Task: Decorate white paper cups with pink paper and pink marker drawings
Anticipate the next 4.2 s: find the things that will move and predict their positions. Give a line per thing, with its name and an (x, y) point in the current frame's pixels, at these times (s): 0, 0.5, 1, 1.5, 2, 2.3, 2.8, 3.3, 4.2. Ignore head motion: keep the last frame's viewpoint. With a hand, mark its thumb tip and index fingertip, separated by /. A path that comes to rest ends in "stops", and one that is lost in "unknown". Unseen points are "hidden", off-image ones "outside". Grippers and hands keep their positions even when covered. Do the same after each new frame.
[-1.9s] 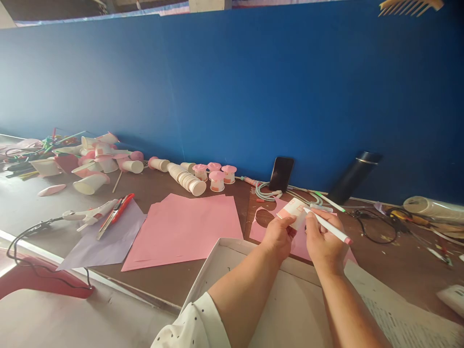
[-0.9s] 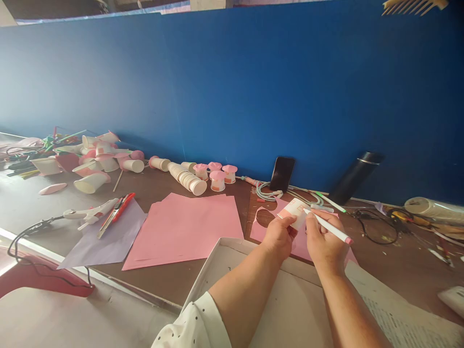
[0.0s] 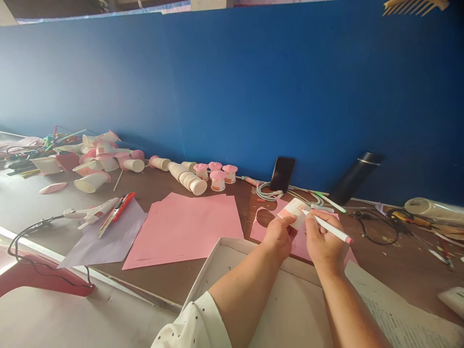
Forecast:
white paper cup with pink decoration: (294, 213) (294, 213) (294, 213) (292, 211) (290, 206) (290, 205) (294, 206) (300, 206) (293, 202)
left hand: (297, 216)/(296, 210) (297, 216)/(296, 210) (297, 216)/(295, 211) (294, 214)/(292, 210) (287, 209)/(285, 202) (287, 209)/(289, 203) (293, 210)/(298, 209) (306, 217)/(306, 219) (292, 210)/(291, 212)

